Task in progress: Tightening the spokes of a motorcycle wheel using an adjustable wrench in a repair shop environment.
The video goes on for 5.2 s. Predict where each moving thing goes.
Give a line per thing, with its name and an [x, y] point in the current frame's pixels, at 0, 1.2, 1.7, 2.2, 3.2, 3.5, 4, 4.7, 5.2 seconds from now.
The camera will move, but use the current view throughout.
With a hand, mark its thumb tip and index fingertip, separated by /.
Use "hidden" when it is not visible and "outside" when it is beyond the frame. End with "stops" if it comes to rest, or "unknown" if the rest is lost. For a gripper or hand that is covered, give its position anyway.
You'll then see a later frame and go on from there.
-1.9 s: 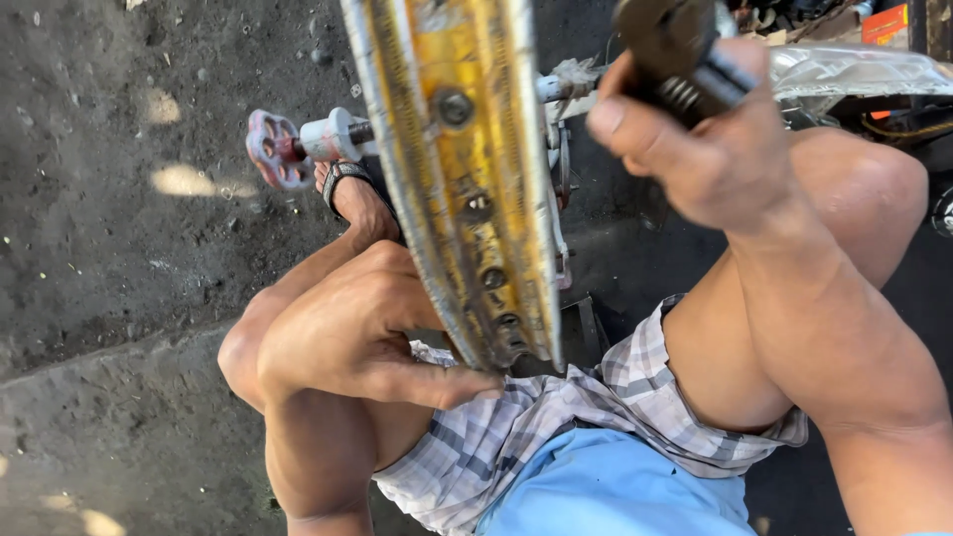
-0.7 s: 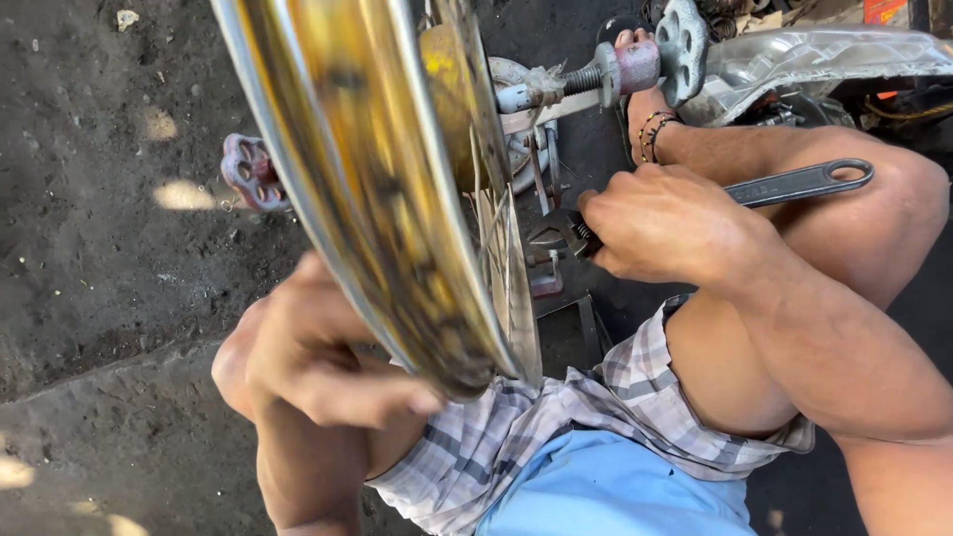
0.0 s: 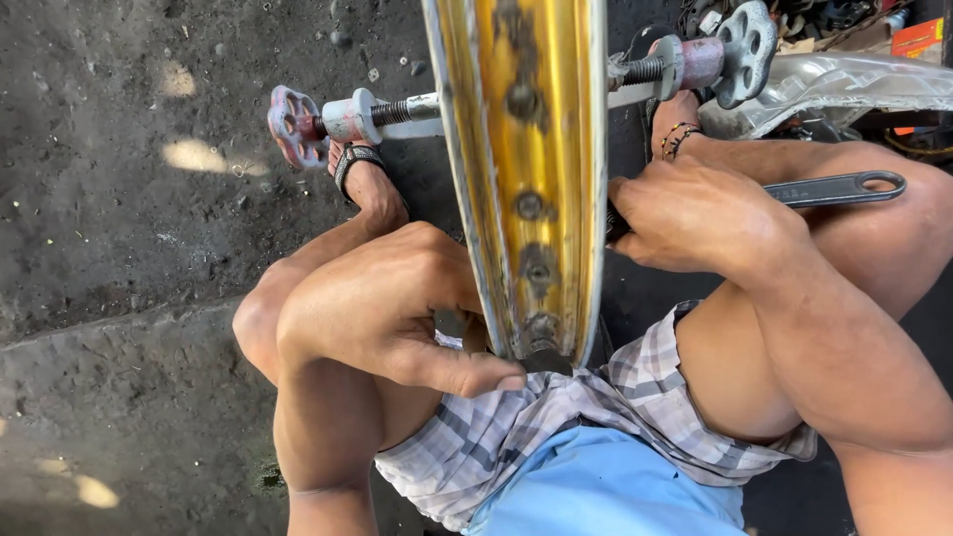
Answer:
gold spoked motorcycle wheel: [524, 164] [451, 139] [418, 118] [393, 124] [439, 98] [418, 111] [416, 116] [383, 120] [342, 131]
adjustable wrench: [730, 203] [726, 202] [685, 231] [656, 270] [652, 258] [669, 254] [655, 276] [647, 265] [645, 262]
left hand: [511, 388]/[499, 351] [542, 282]/[566, 242] [549, 302]/[568, 267] [534, 336]/[546, 302] [558, 439]/[583, 400] [597, 466]/[609, 428] [588, 343]/[592, 340] [512, 337]/[527, 327] [434, 308]/[454, 303]
right hand: [631, 238]/[649, 224] [619, 234]/[647, 224] [637, 256]/[634, 262] [592, 287]/[609, 268] [595, 265]/[606, 277] [606, 252]/[615, 272] [601, 267]/[603, 293] [566, 267]/[600, 286] [576, 264]/[593, 287]

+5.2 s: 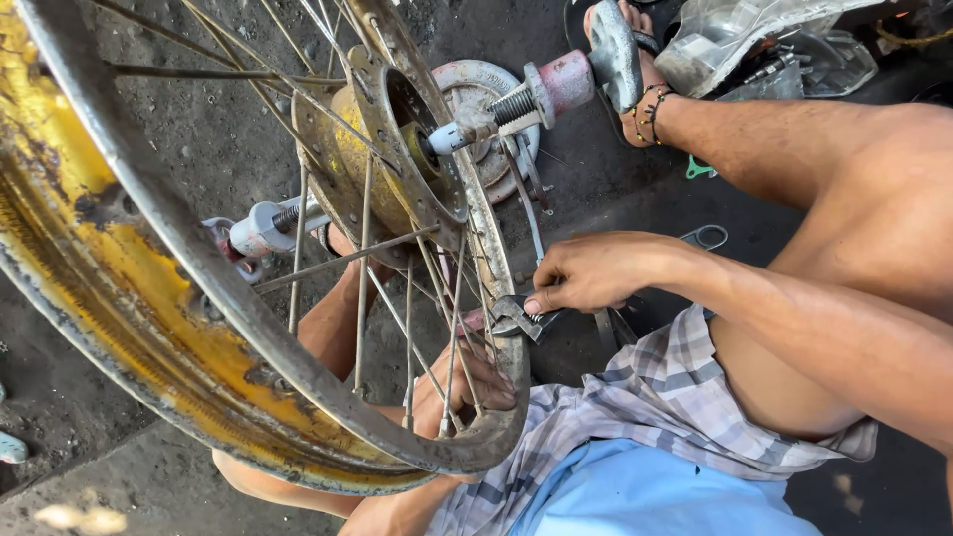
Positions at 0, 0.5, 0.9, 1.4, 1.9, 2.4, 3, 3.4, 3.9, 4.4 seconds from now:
adjustable wrench: [603, 280] [596, 266] [569, 253] [516, 256] [532, 252] [584, 280] [599, 302] [635, 317] [647, 372] [646, 342]
left hand: [417, 367]/[441, 351] [468, 415]/[503, 377] [461, 455]/[509, 399] [437, 431]/[491, 426] [461, 430]/[465, 409] [470, 427]/[449, 397] [470, 465]/[500, 419] [469, 456]/[485, 403] [486, 445]/[504, 420] [469, 467]/[510, 410]
right hand: [531, 302]/[558, 316] [572, 300]/[540, 281] [555, 288]/[540, 272] [532, 271]/[520, 263] [543, 281]/[508, 277] [561, 292]/[552, 287] [559, 284]/[541, 287] [592, 339]/[538, 300] [582, 368]/[549, 315] [599, 348]/[545, 307]

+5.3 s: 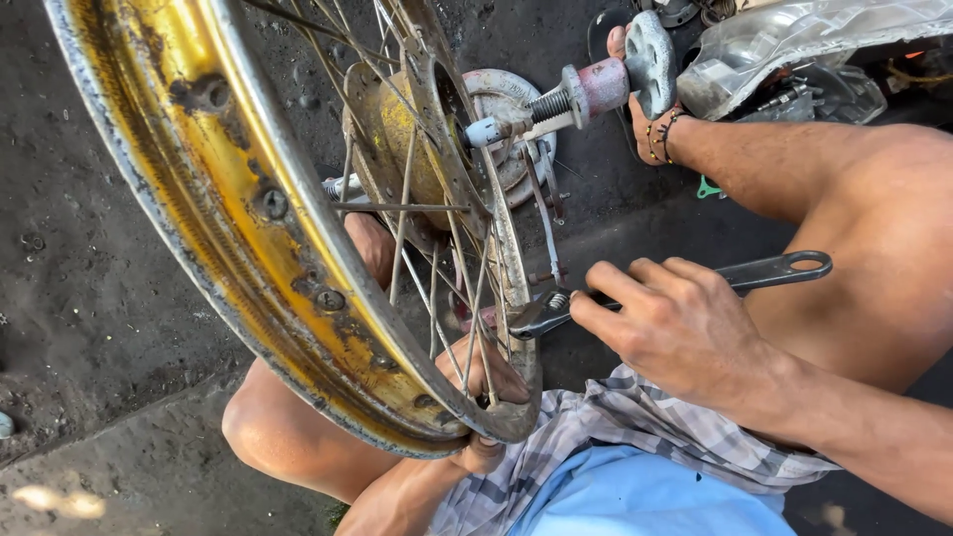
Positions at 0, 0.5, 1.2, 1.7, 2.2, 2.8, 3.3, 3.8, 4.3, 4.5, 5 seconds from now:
adjustable wrench: [670, 292] [665, 299] [657, 312] [631, 291] [638, 304] [588, 268] [588, 291] [664, 297] [669, 334] [667, 335] [630, 330]
left hand: [494, 410]/[510, 379] [494, 436]/[528, 381] [499, 434]/[525, 389] [491, 412]/[522, 394] [485, 429]/[517, 393] [474, 434]/[508, 413] [483, 437]/[513, 403] [476, 436]/[510, 404] [488, 438]/[489, 377] [485, 438]/[492, 364] [489, 435]/[502, 379]
right hand: [622, 288]/[598, 309] [611, 290]/[594, 300] [615, 324]/[580, 325] [632, 304]/[567, 306] [627, 317]/[570, 309] [583, 293]/[558, 253] [566, 323]/[552, 297] [593, 310]/[592, 299] [586, 334]/[632, 351] [586, 329]/[631, 349] [574, 335]/[618, 354]

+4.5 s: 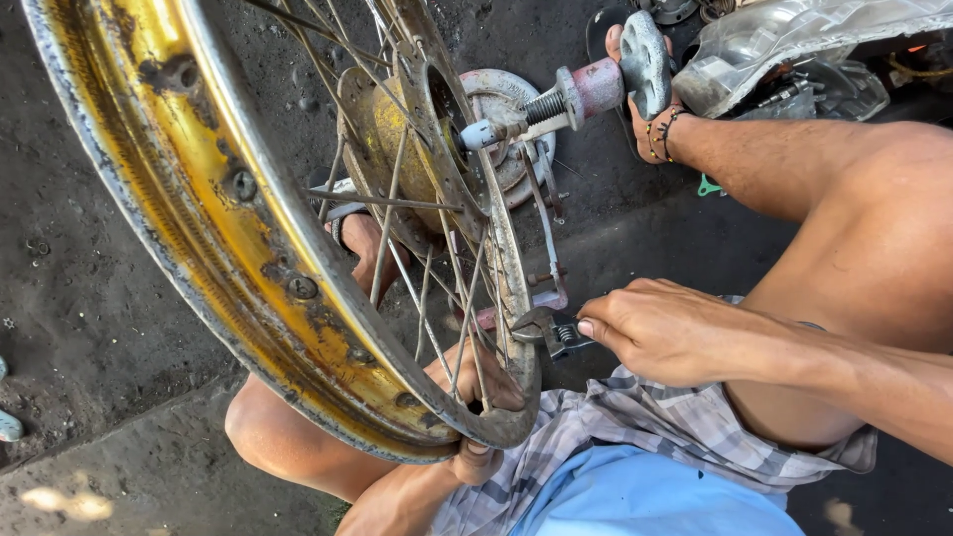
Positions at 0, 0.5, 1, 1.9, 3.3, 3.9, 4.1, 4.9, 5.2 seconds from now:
gold spoked motorcycle wheel: [320, 201] [320, 199] [320, 197] [314, 194] [320, 197] [325, 191] [328, 190] [323, 185] [323, 182]
adjustable wrench: [663, 332] [626, 327] [635, 321] [542, 253] [641, 350] [659, 406] [652, 379] [564, 265] [528, 250]
left hand: [483, 437]/[490, 364] [486, 434]/[499, 378] [479, 434]/[513, 400] [476, 429]/[511, 407] stops
right hand: [582, 327]/[627, 346] [569, 333]/[614, 352] [583, 329]/[596, 348] [529, 244]/[521, 236] [628, 358]/[628, 365] [654, 421]/[637, 414] [638, 395]/[626, 390] [554, 250]/[561, 252] [510, 244]/[498, 222]

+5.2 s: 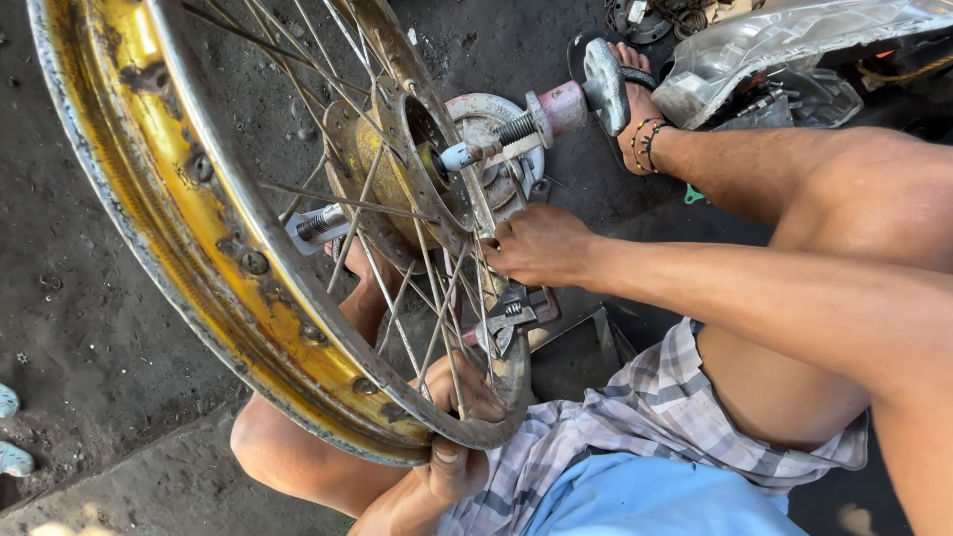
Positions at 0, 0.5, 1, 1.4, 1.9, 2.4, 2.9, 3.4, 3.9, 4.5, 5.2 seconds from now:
gold spoked motorcycle wheel: [310, 208] [319, 214] [318, 219] [314, 218] [319, 221] [326, 221] [322, 224] [318, 224] [304, 219] [326, 215] [315, 217]
adjustable wrench: [518, 265] [566, 256] [582, 256] [638, 287] [645, 350] [647, 380] [655, 337] [648, 330] [593, 303] [572, 277] [653, 336]
left hand: [449, 438]/[494, 415] [456, 446]/[484, 415] [456, 445]/[496, 413] [454, 446]/[497, 413] [467, 433]/[504, 405] [473, 439]/[469, 373] [463, 443]/[473, 383] [451, 447]/[481, 399] [446, 447]/[493, 418] [450, 444]/[501, 415] [448, 445]/[498, 412]
right hand: [500, 260]/[487, 239] [553, 257]/[550, 253] [574, 255]/[570, 255] [633, 288]/[605, 281] [604, 367]/[589, 315] [593, 395]/[592, 331] [669, 344]/[578, 324] [647, 349]/[560, 326] [605, 307]/[549, 292] [588, 278]/[555, 277] [614, 352]/[553, 324]

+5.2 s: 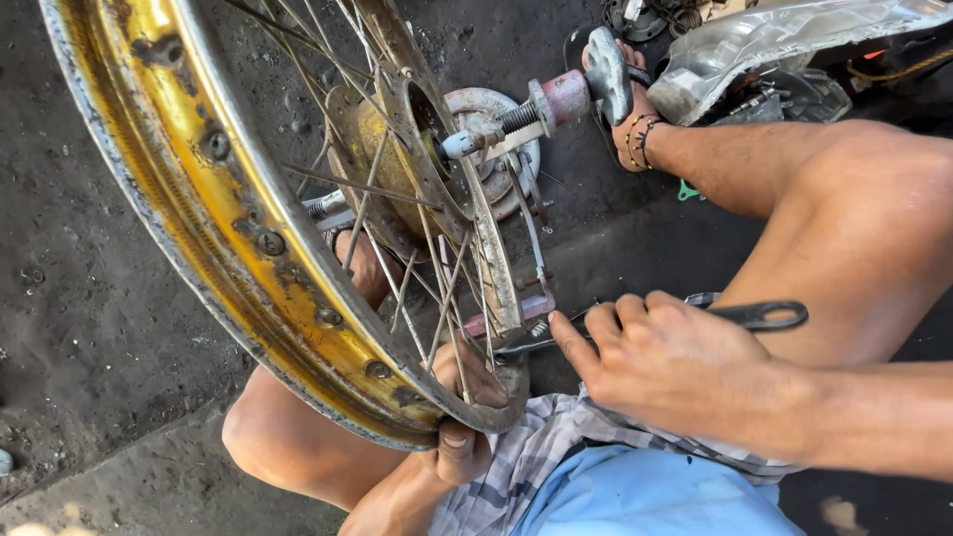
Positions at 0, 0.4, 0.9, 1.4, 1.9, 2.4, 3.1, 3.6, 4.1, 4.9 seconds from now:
gold spoked motorcycle wheel: [316, 201] [314, 200] [323, 201] [325, 206] [327, 205] [335, 198] [327, 200] [322, 196] [310, 194] [308, 192]
adjustable wrench: [652, 325] [680, 317] [654, 338] [649, 339] [641, 371] [635, 383] [646, 349] [642, 343] [641, 313] [513, 264]
left hand: [450, 429]/[499, 400] [455, 426]/[497, 400] [463, 430]/[505, 398] [465, 431]/[500, 396] [466, 423]/[505, 397] [476, 419]/[498, 367] [469, 427]/[507, 391] [467, 431]/[505, 400] [454, 427]/[496, 401] [445, 424]/[496, 400]
right hand: [613, 340]/[553, 313] [613, 339]/[596, 284] [590, 348]/[578, 316] [589, 352]/[575, 316] [579, 379]/[577, 344] [580, 387]/[572, 325] [580, 365]/[572, 325] [612, 358]/[575, 326] [643, 309]/[559, 300] [519, 228]/[502, 224]

